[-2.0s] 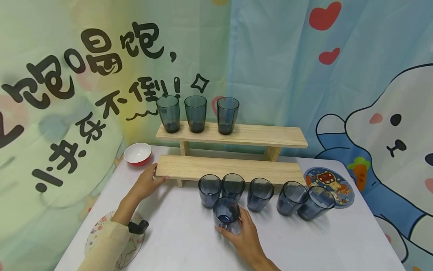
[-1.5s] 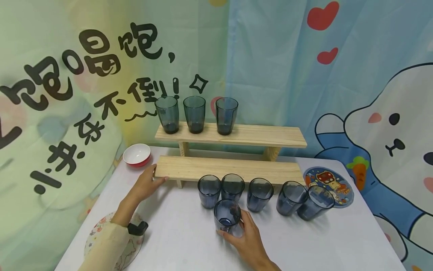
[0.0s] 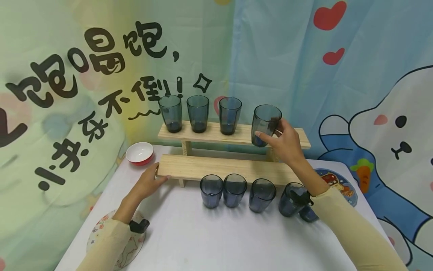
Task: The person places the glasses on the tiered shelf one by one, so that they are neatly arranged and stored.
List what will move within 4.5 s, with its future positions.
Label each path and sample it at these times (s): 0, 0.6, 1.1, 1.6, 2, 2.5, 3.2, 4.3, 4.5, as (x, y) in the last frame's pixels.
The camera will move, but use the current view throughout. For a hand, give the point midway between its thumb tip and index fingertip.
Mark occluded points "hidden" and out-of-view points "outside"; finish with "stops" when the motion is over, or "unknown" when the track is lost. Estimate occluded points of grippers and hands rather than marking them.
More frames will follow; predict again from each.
dark blue glass tumbler: (310, 212) (310, 212) (310, 212) (310, 212) (310, 212) (310, 212) (310, 212) (323, 209) (324, 208)
right hand: (267, 127) (264, 118) (263, 119) (264, 118) (281, 119) (312, 148) (333, 192) (318, 203) (319, 203)

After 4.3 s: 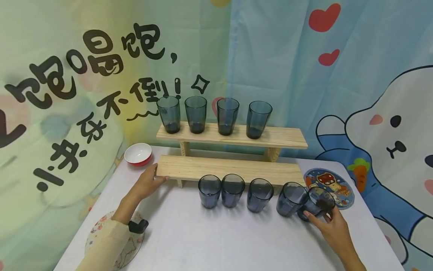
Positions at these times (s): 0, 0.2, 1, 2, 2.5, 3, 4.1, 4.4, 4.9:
dark blue glass tumbler: (316, 205) (316, 205) (318, 204) (335, 170) (324, 144) (306, 126) (288, 122) stops
right hand: (315, 202) (316, 202) (319, 201) (337, 171) (326, 146) (307, 131) (289, 123) stops

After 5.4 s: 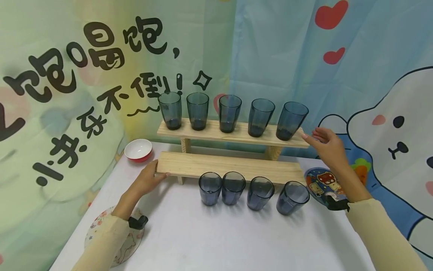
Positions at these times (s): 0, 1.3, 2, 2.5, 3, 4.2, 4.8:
dark blue glass tumbler: (292, 197) (292, 198) (293, 198) (292, 198) (292, 198) (285, 149) (229, 138)
right hand: (313, 131) (299, 197) (296, 195) (295, 195) (295, 195) (287, 150) (234, 137)

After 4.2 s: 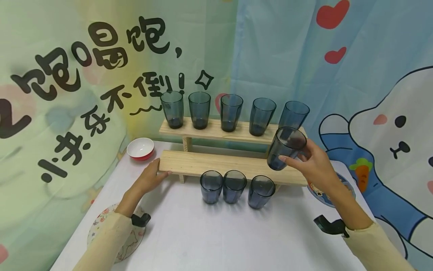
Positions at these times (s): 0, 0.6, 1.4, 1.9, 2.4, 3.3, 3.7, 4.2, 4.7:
dark blue glass tumbler: (286, 148) (230, 137) (179, 144) (172, 146) stops
right hand: (288, 148) (235, 136) (187, 140) (181, 142) (179, 143) (181, 143) (210, 134) (252, 148) (267, 176)

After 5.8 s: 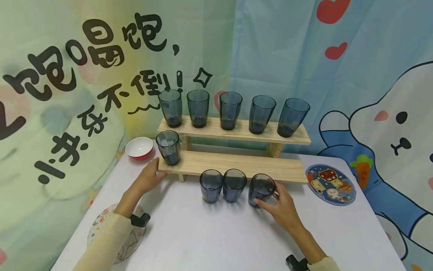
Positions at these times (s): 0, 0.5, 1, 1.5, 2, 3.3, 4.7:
dark blue glass tumbler: (261, 190) (261, 190) (267, 179) (265, 159) (252, 145) (201, 147) (195, 149)
right hand: (265, 188) (265, 188) (271, 177) (270, 156) (256, 144) (207, 145) (203, 145)

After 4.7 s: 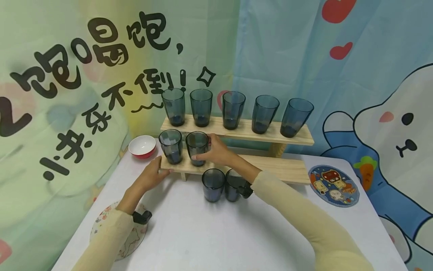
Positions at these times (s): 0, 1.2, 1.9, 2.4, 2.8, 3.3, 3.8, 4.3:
dark blue glass tumbler: (235, 186) (236, 185) (236, 184) (236, 186) (240, 188) (246, 178) (247, 156) (234, 151)
right hand: (206, 144) (245, 183) (241, 181) (242, 182) (244, 183) (250, 174) (250, 153) (239, 147)

